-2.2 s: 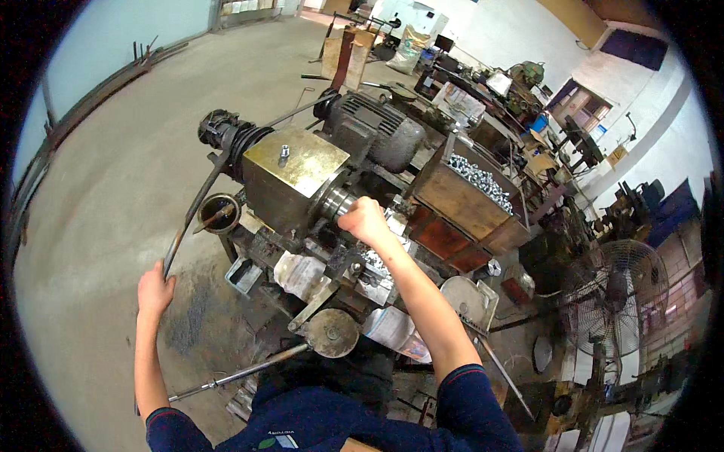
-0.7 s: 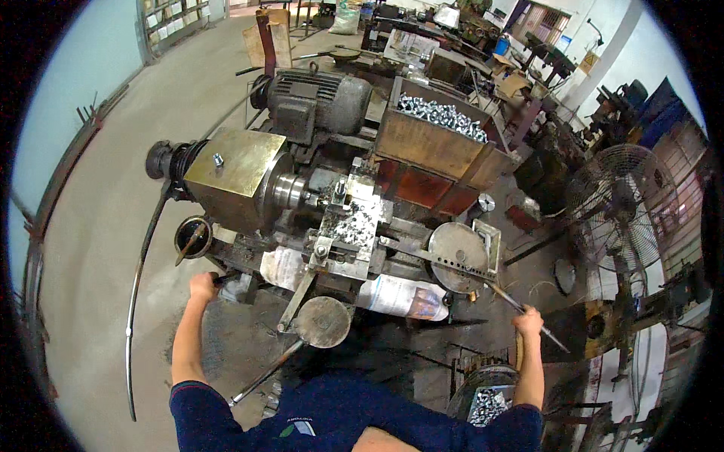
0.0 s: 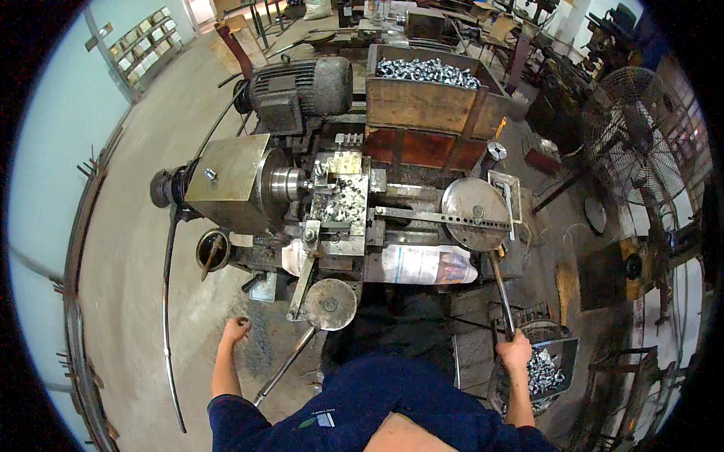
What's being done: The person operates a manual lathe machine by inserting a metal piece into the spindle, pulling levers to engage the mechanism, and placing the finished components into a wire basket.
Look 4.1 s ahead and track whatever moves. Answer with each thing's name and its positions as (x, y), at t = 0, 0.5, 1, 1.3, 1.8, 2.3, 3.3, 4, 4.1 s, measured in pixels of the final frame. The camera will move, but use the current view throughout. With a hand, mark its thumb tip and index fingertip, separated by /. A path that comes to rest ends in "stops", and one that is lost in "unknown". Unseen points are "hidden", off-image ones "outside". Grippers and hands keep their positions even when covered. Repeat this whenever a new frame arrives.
long curved steel clamp lever: (165, 303) (165, 303) (165, 303) (165, 303) (165, 303) (156, 302) (173, 288) (186, 256) (186, 256)
straight steel feed lever: (508, 316) (514, 307) (560, 251) (562, 251) (561, 269) stops
small shiny metal fitting: (307, 184) (307, 184) (307, 184) (307, 184) (307, 184) (291, 183) hidden hidden hidden
left hand: (248, 327)/(247, 322) (238, 300)/(235, 294) (258, 288)/(248, 291) (260, 289)/(250, 285) (248, 296)/(245, 287) (160, 312)/(153, 314) (186, 301)/(185, 296) (170, 295)/(171, 297) (170, 295)/(172, 296)
right hand: (505, 344)/(515, 338) (516, 331)/(525, 331) (559, 254)/(566, 250) (562, 253)/(569, 246) (508, 259)/(512, 238) (301, 207)/(299, 191) (497, 181)/(497, 157) (548, 355)/(550, 361) (546, 353)/(549, 359)

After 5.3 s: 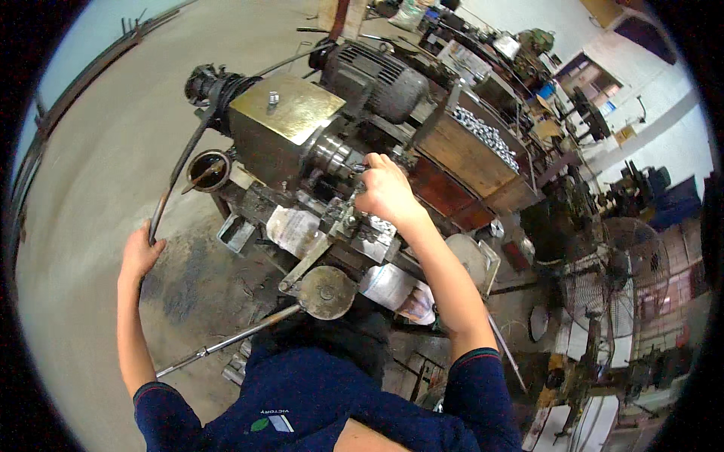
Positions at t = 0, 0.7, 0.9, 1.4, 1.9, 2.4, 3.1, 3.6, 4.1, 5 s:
long curved steel clamp lever: (156, 220) (148, 234) (149, 230) (149, 228) (118, 199) (136, 203) stops
straight steel feed lever: (506, 348) (506, 348) (506, 348) (506, 348) (506, 348) (506, 348) (485, 358) (445, 367) (470, 360) (505, 339)
small shiny metal fitting: (362, 168) (359, 165) (350, 171) stops
left hand: (160, 241)/(151, 228) (161, 245)/(154, 239) (158, 247)/(149, 241) (156, 245)/(148, 240) (113, 212)/(112, 208) (224, 247)/(225, 233) (186, 257)/(185, 248) (197, 253)/(197, 247) (208, 229)/(206, 217) (223, 240)/(215, 234)
right hand: (369, 198)/(371, 180) (353, 190)/(355, 176) (348, 191)/(349, 176) (344, 183)/(347, 178) (348, 183)/(350, 173) (470, 296)/(472, 281) (481, 368)/(488, 366) (430, 395)/(441, 392) (470, 377)/(476, 381) (489, 340)/(509, 333)

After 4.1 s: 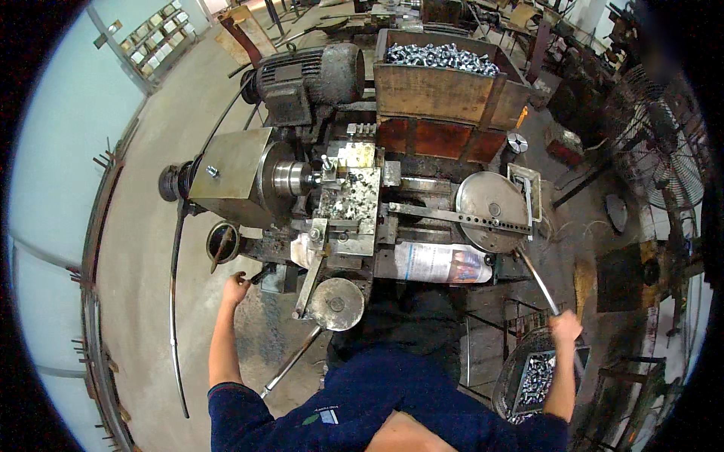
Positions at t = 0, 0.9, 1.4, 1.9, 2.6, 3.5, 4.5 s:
long curved steel clamp lever: (173, 294) (173, 294) (173, 294) (192, 296) (193, 271) (205, 234) (192, 282)
straight steel feed lever: (550, 301) (582, 263) (582, 275) stops
left hand: (254, 280)/(249, 271) (273, 282)/(265, 280) (208, 261)/(208, 252) (205, 306)/(199, 315) (204, 282)/(204, 279) (212, 301)/(213, 294) (198, 284)/(201, 285)
right hand: (557, 320)/(565, 321) (565, 269)/(584, 253) (396, 208)/(386, 179) (316, 199)/(317, 191) (446, 140)/(444, 106) (562, 376)/(564, 381) (575, 369)/(576, 370)

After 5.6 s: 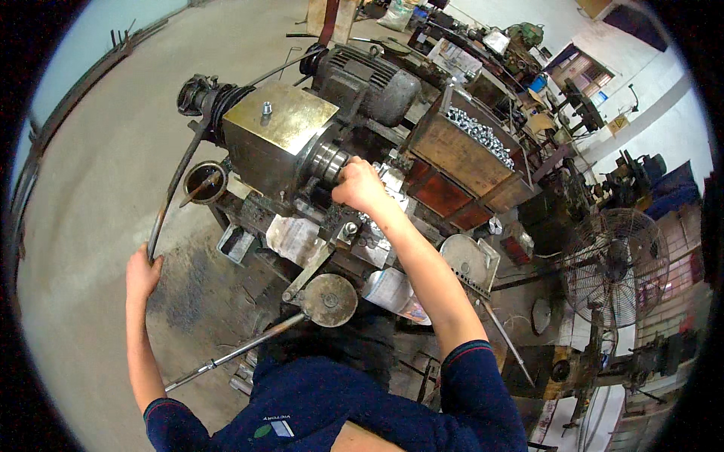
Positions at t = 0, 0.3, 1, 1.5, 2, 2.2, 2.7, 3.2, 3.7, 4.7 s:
long curved steel clamp lever: (156, 232) (155, 229) (149, 226) (148, 228) (148, 227) (149, 228) (148, 227) (149, 226) (116, 205) (138, 211)
left hand: (159, 259)/(149, 250) (154, 256)/(147, 250) (148, 254)/(140, 253) (146, 254)/(139, 249) (147, 253)/(139, 251) (147, 253)/(140, 252) (148, 253)/(140, 249) (146, 252)/(140, 247) (108, 223)/(108, 221) (216, 243)/(218, 231)
right hand: (343, 191)/(348, 181) (342, 175)/(349, 172) (352, 177)/(358, 171) (351, 194)/(348, 182) (351, 198)/(356, 187) (350, 198)/(357, 188) (353, 197)/(358, 189) (349, 179)/(356, 178) (347, 170)/(350, 168) (500, 343)/(508, 336)

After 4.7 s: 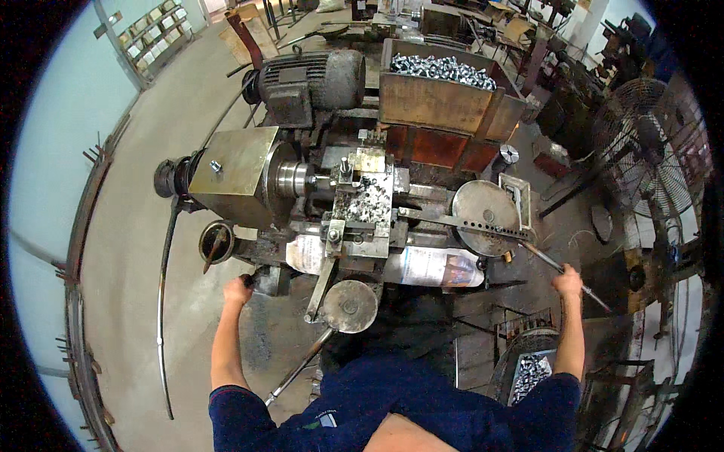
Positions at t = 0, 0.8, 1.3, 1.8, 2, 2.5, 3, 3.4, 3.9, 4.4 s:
long curved steel clamp lever: (162, 292) (162, 292) (162, 292) (162, 292) (162, 292) (162, 292) (184, 297) (179, 293) (176, 275) (174, 222)
straight steel feed lever: (566, 275) (514, 324) (533, 308) (567, 253) (566, 257) (571, 260) stops
short black switch handle: (248, 280) (257, 280) (257, 280) (255, 279) (257, 278) stops
small shiny metal fitting: (313, 180) (313, 180) (313, 180) (313, 180) (313, 180) (313, 180) (310, 178) (387, 143) hidden hidden
left hand: (252, 287)/(250, 277) (252, 317)/(248, 309) (250, 306)/(245, 300) (262, 282)/(253, 285) (267, 285)/(257, 283) (232, 278)/(230, 270) (196, 311)/(185, 320) (192, 301)/(194, 300) (188, 295)/(187, 290) (191, 277)/(189, 275)
right hand: (560, 277)/(566, 266) (509, 351)/(519, 347) (537, 326)/(543, 323) (568, 257)/(576, 249) (565, 263)/(573, 251) (392, 208)/(383, 183) (319, 202)/(319, 195) (396, 159)/(399, 152) (502, 226)/(503, 201) (553, 377)/(555, 379)

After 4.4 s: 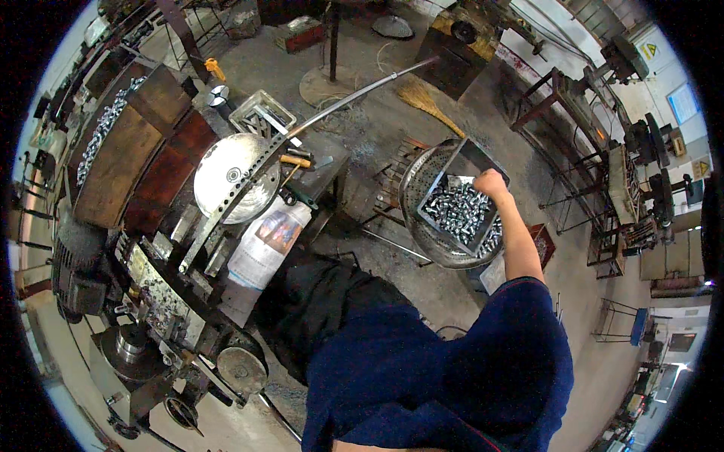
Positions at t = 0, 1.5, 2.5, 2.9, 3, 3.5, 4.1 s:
long curved steel clamp lever: (158, 440) outside outside outside stops
straight steel feed lever: (360, 93) (360, 93) (360, 93) (360, 93) (360, 93) (370, 95) (373, 197)
left hand: (205, 448)/(206, 447) outside outside (228, 408)/(223, 408) (235, 390)/(228, 390) (238, 410)/(231, 409) (263, 425)/(258, 422)
right hand: (475, 179)/(480, 177) (148, 326)/(142, 319) (139, 345)/(134, 337) (160, 289)/(145, 281) (199, 233)/(186, 225) (374, 105)/(371, 90) (397, 212)/(398, 197)

